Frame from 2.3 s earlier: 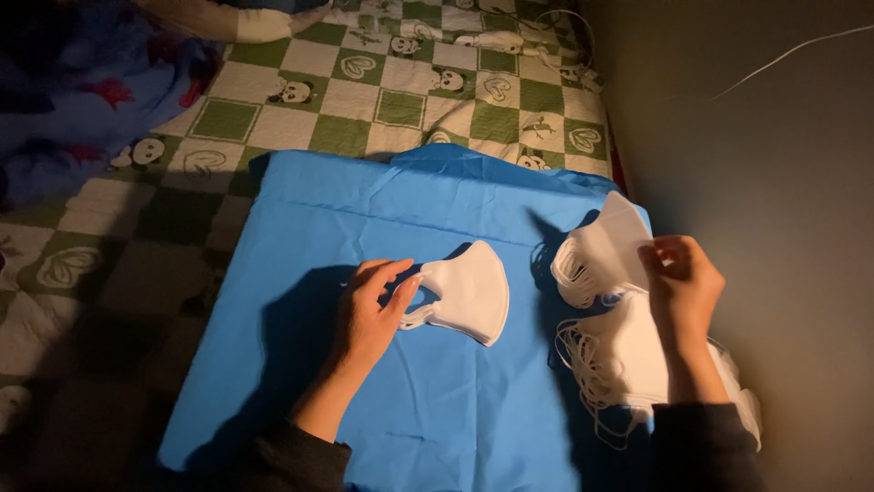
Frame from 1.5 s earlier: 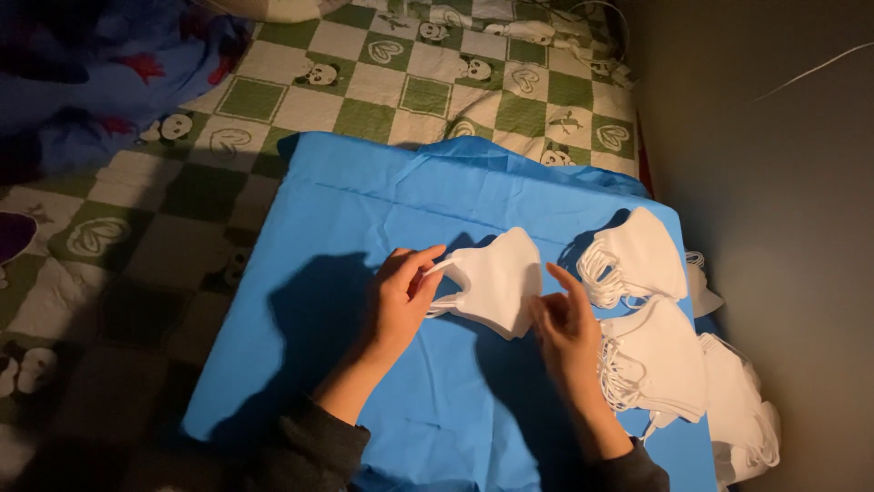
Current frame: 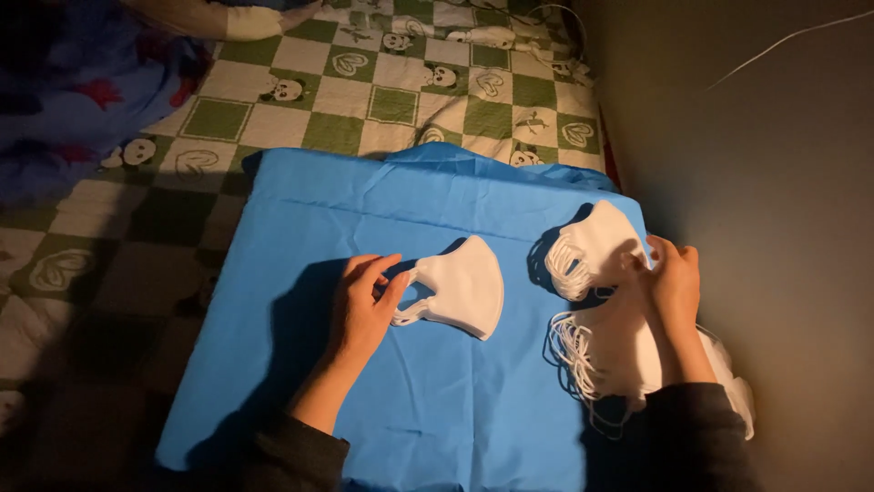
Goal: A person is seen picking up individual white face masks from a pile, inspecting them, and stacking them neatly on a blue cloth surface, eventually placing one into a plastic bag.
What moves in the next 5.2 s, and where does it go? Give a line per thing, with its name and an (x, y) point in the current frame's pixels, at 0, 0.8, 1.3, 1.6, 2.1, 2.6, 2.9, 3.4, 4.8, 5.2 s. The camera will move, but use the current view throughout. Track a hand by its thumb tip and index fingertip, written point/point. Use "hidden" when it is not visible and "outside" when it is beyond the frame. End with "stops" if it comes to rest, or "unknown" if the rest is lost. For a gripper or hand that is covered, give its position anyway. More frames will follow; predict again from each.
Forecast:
white face mask: (604, 242) (604, 240) (605, 237) (595, 223) (473, 271) (461, 283) stops
white face mask: hidden hidden hidden hidden (602, 243) (602, 243) (602, 243) (602, 243) (595, 237) (526, 236)
left hand: (406, 277)/(398, 259) (407, 277)/(397, 258) (408, 279)/(397, 257) (416, 285)/(398, 244) (407, 282)/(409, 253) (406, 284)/(406, 260) (402, 290)/(405, 266) (405, 277)/(394, 262) (390, 264)/(391, 255) (401, 280)/(398, 247)
right hand: (629, 259)/(647, 241) (620, 263)/(642, 239) (631, 257)/(647, 238) (633, 255)/(631, 247) (508, 297)/(516, 259) (500, 306)/(501, 276) (494, 309)/(486, 285) (595, 286)/(602, 252) (616, 257)/(630, 240) (575, 270)/(567, 229)

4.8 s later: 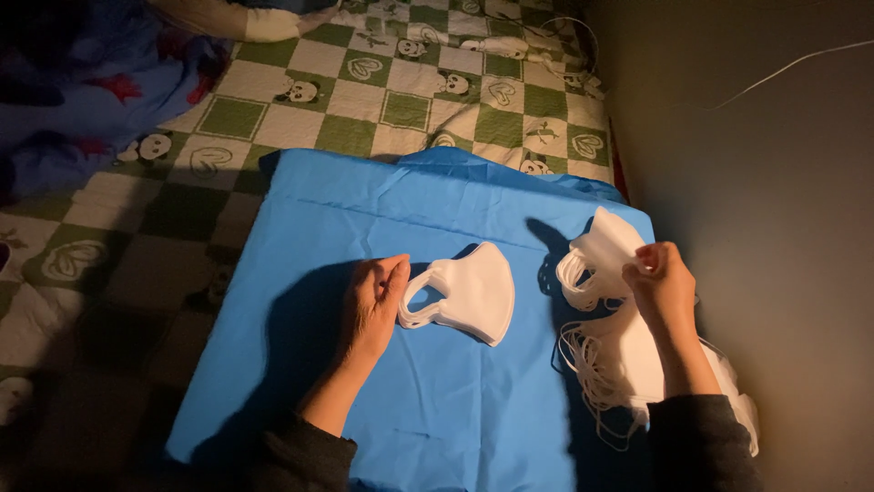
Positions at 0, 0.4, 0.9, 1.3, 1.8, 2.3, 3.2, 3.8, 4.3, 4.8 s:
white face mask: (610, 247) (555, 243) (471, 280) (468, 284) (474, 286) (473, 300) (473, 300) (473, 300) (473, 300) hidden
white face mask: hidden hidden (617, 254) (617, 254) (617, 254) (617, 254) (612, 250) (616, 244) (497, 275) (474, 285)
left hand: (405, 267)/(404, 258) (417, 283)/(414, 250) (415, 276)/(414, 252) (419, 278)/(419, 261) (414, 291)/(419, 270) (424, 284)/(412, 263) (426, 284)/(413, 264) (424, 285)/(416, 260) (430, 295)/(423, 252) (413, 281)/(415, 262)
right hand: (627, 268)/(641, 253) (591, 280)/(584, 239) (519, 308)/(506, 278) (513, 301)/(508, 278) (505, 305)/(499, 286) (585, 281)/(600, 256) (630, 270)/(649, 256) (651, 251)/(655, 255) (542, 297)/(548, 300) (515, 304)/(523, 275)

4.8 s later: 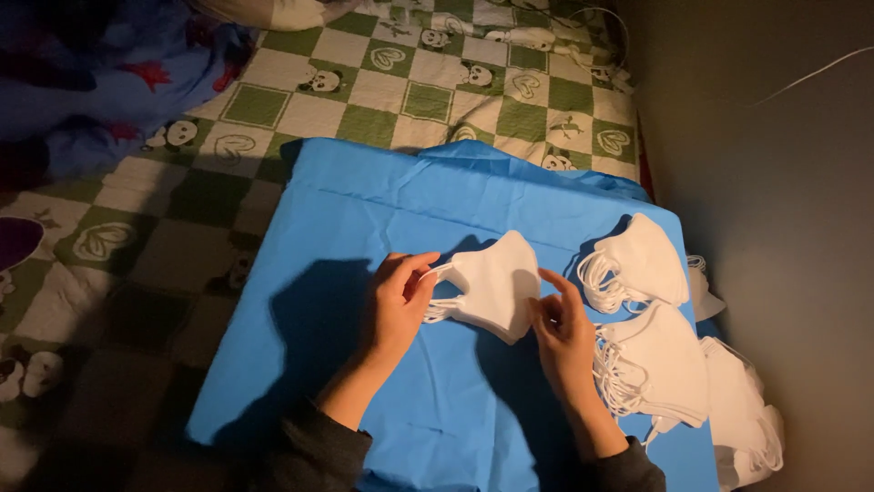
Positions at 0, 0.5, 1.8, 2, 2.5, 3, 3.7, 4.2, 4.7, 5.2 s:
white face mask: (645, 260) (645, 260) (646, 255) (649, 253) (628, 238) (507, 275) (500, 285) (509, 286) (516, 295) (516, 295)
left hand: (433, 275)/(436, 256) (429, 283)/(436, 263) (434, 277)/(431, 260) (436, 279)/(432, 261) (444, 282)/(438, 249) (439, 276)/(437, 245) (435, 282)/(438, 258) (438, 282)/(436, 259) (393, 251)/(420, 251) (385, 249)/(418, 249)
right hand: (535, 303)/(545, 274) (527, 305)/(524, 287) (659, 275)/(679, 260) (660, 270)/(681, 259) (665, 263)/(660, 268) (544, 298)/(553, 269) (533, 307)/(529, 283) (529, 308)/(527, 282) (662, 279)/(686, 259) (658, 277)/(681, 255)

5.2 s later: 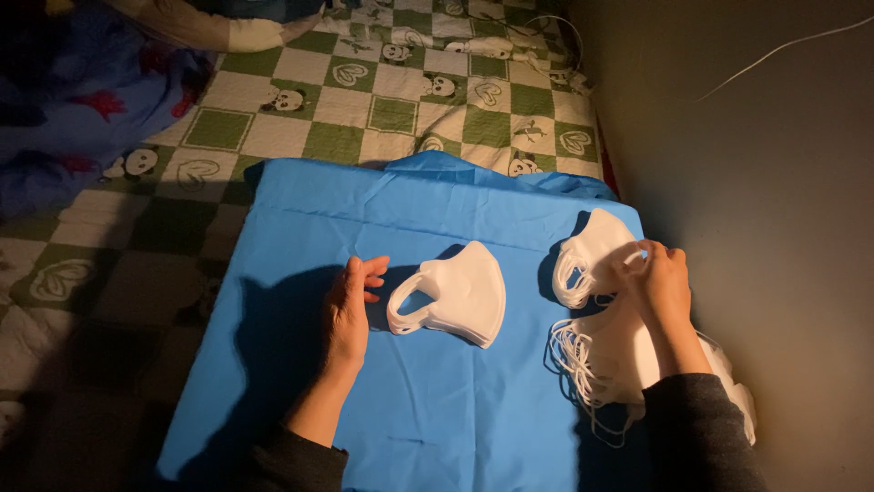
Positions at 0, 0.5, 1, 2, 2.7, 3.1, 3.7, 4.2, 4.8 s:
white face mask: (602, 247) (606, 243) (494, 271) (465, 289) (465, 289) (465, 289) (465, 289) (465, 289) hidden
white face mask: hidden hidden (606, 251) (606, 251) (606, 251) (601, 248) (603, 246) (546, 246) (467, 283)
left hand: (350, 263)/(385, 260) (364, 268)/(387, 260) (419, 307)/(394, 243) (403, 290)/(406, 266) (375, 266)/(388, 261) (364, 263)/(386, 261) (368, 264)/(387, 260) (401, 289)/(391, 246) (404, 283)/(402, 259)
right hand: (622, 268)/(641, 245) (638, 253)/(641, 253) (550, 303)/(538, 296) (504, 313)/(497, 286) (601, 271)/(613, 252) (627, 266)/(638, 245) (632, 260)/(643, 253) (581, 271)/(591, 274) (504, 301)/(513, 270)

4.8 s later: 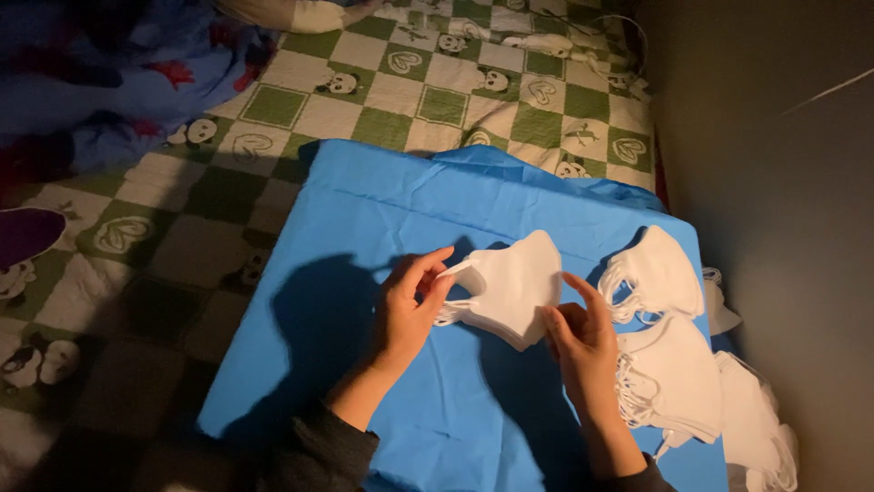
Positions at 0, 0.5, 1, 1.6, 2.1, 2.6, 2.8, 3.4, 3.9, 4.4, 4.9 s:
white face mask: (660, 272) (660, 272) (660, 272) (648, 263) (652, 264) (659, 260) (665, 262) (530, 277) (511, 290) stops
left hand: (449, 277)/(450, 252) (445, 280)/(455, 264) (446, 277)/(445, 260) (418, 252)/(437, 254) (415, 251)/(437, 252) (418, 254)/(437, 253) (423, 259)/(438, 254) (455, 295)/(453, 246) (451, 282)/(454, 259) stops
right hand: (549, 308)/(561, 276) (542, 317)/(542, 293) (566, 313)/(573, 281) (665, 283)/(691, 266) (672, 269)/(677, 274) (674, 279)/(702, 251) (688, 283)/(700, 231) (573, 315)/(567, 284) (549, 319)/(545, 290) (544, 321)/(538, 294) (570, 318)/(576, 286)

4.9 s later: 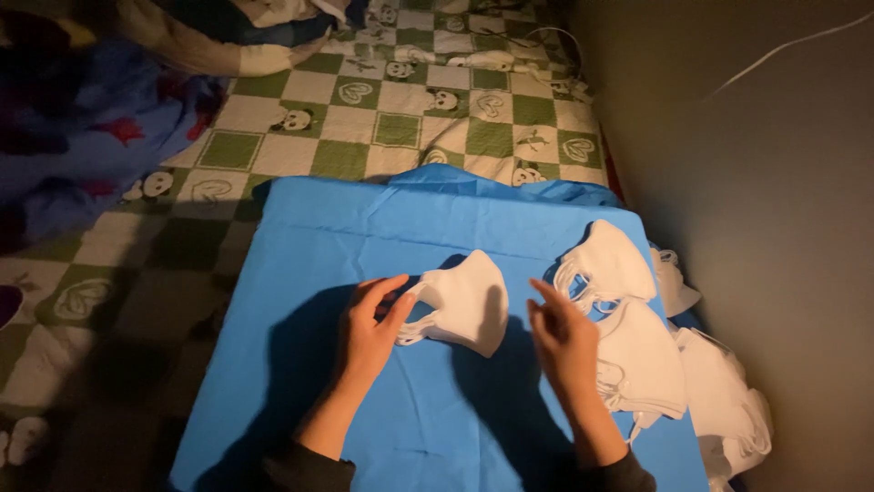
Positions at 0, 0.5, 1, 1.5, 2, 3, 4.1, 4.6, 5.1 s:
white face mask: (613, 261) (604, 255) (605, 253) (557, 245) (471, 288) (466, 301) (466, 301) (466, 301) hidden
white face mask: hidden hidden hidden hidden (607, 263) (607, 263) (604, 257) (596, 248) (453, 292)
left hand: (411, 298)/(404, 280) (405, 291)/(400, 278) (405, 291)/(398, 277) (400, 298)/(400, 270) (403, 298)/(396, 268) (410, 299)/(403, 279) (392, 289)/(396, 275) (399, 291)/(397, 274) (417, 325)/(402, 264)
right hand: (531, 315)/(532, 284) (628, 269)/(643, 249) (621, 271)/(648, 251) (606, 274)/(597, 269) (510, 305)/(514, 272) (521, 314)/(520, 282) (629, 275)/(630, 261) (620, 264)/(629, 231) (509, 322)/(498, 285)

